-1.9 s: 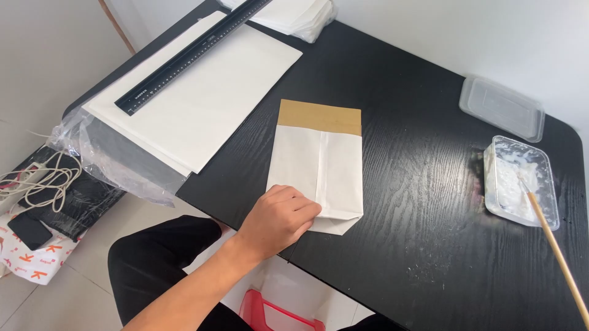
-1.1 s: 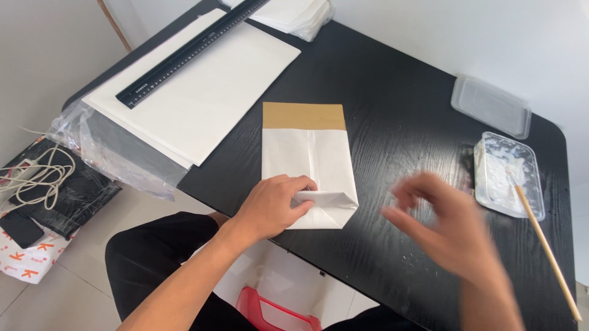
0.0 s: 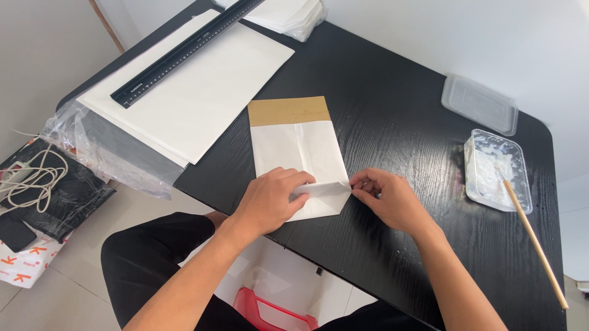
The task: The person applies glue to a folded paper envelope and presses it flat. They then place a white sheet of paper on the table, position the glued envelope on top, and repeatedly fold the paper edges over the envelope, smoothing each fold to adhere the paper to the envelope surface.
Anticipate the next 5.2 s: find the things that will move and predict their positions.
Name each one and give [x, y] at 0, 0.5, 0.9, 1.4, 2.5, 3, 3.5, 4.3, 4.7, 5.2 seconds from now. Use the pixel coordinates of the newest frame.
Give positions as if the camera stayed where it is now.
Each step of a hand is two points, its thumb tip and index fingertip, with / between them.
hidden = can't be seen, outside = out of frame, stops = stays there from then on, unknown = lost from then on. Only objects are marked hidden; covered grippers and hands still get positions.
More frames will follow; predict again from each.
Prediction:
white folded paper envelope: [299, 166] [311, 212] [314, 231] [317, 211] [314, 199] [315, 198] stops
brown cardboard template: [289, 111] [314, 145] [316, 161] [315, 146] [312, 137] stops
long wooden glue brush: [532, 234] [532, 234] [532, 234] [532, 234] [532, 234] [558, 205] [553, 183] [444, 247] [436, 246] [443, 248]
left hand: [308, 195]/[311, 185] [305, 270]/[307, 258] [304, 283]/[313, 280] [308, 250]/[310, 243] [309, 263]/[313, 231] [309, 262]/[316, 238] [309, 261]/[317, 234] [309, 260]/[315, 233] [308, 260]/[313, 237] [309, 259]/[311, 239]
right hand: [356, 194]/[353, 187] [334, 305]/[307, 293] [328, 290]/[313, 290] [344, 280]/[316, 271] [467, 268]/[485, 255] [568, 205]/[568, 204] outside [460, 250]/[450, 248] [446, 250]/[436, 246] [458, 252]/[449, 250]

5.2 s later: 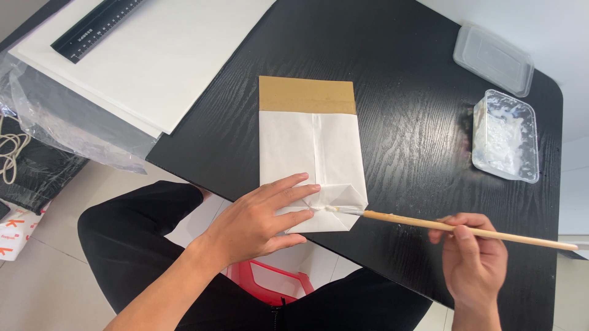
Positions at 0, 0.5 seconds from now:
long wooden glue brush: [451, 227] [536, 212]
left hand: [305, 238]/[307, 217] [318, 211]/[331, 169]
right hand: [461, 226]/[452, 224] [579, 238]/[568, 234]

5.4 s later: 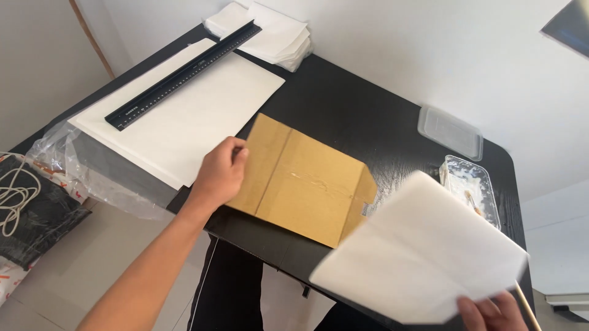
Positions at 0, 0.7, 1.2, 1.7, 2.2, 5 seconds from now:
white folded paper envelope: [423, 250] [317, 13] [268, 13] [263, 24] [267, 29] [271, 32]
brown cardboard template: [299, 180] [319, 200] stops
long black ruler: [186, 74] [191, 59] [181, 40] [188, 46] [192, 51] [202, 70]
left hand: [243, 150]/[247, 151] [206, 75]/[192, 46] [187, 58]/[173, 34] [198, 68]/[185, 43] [201, 73]/[193, 51] [206, 85]/[198, 65]
right hand: [458, 303]/[478, 291] [352, 36]/[351, 26] [293, 16]/[297, 12] [272, 37]/[281, 30] [260, 57]/[273, 42] [580, 70]/[572, 78]

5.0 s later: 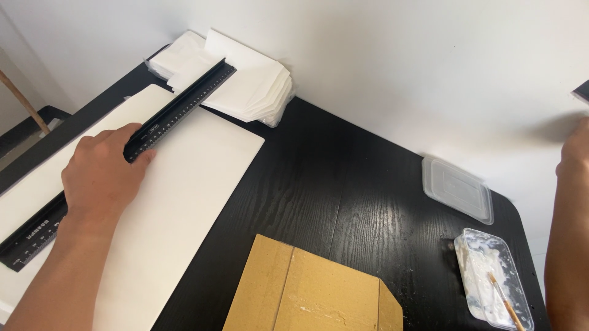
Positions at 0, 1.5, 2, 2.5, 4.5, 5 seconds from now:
long black ruler: [135, 147] [133, 147] [131, 147] [130, 146] [128, 143] [115, 164]
left hand: [148, 154]/[134, 126] [146, 154]/[132, 127] [144, 154]/[131, 126] [142, 155]/[128, 127] [152, 160]/[148, 127] [138, 326]/[133, 298]
right hand: [586, 117]/[573, 122] [570, 154]/outside outside/[580, 131] outside/[580, 131] unknown

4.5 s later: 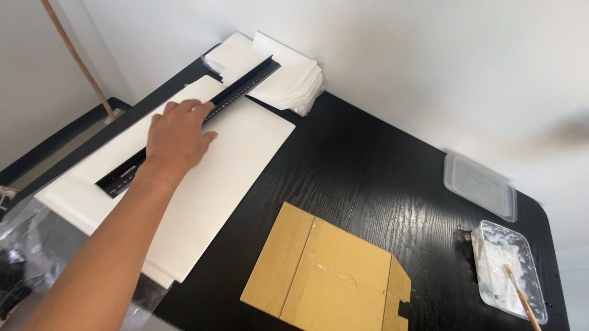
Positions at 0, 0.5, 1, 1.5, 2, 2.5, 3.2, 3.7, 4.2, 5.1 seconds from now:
long black ruler: [199, 119] [192, 132] [187, 130] [175, 124] [174, 126] [173, 125] [178, 128] stops
single white paper sheet: [198, 179] [198, 179] [187, 180] [178, 182] [172, 185] [176, 183] [263, 248] [367, 273] [355, 283] [340, 277]
left hand: [212, 136]/[210, 110] [199, 257]/[193, 239] [134, 178]/[127, 156] [119, 167]/[113, 148] [115, 167]/[111, 151] [112, 165]/[109, 154] [168, 209]/[185, 192] [224, 232]/[217, 199] [230, 219]/[220, 190] [313, 290]/[311, 259]

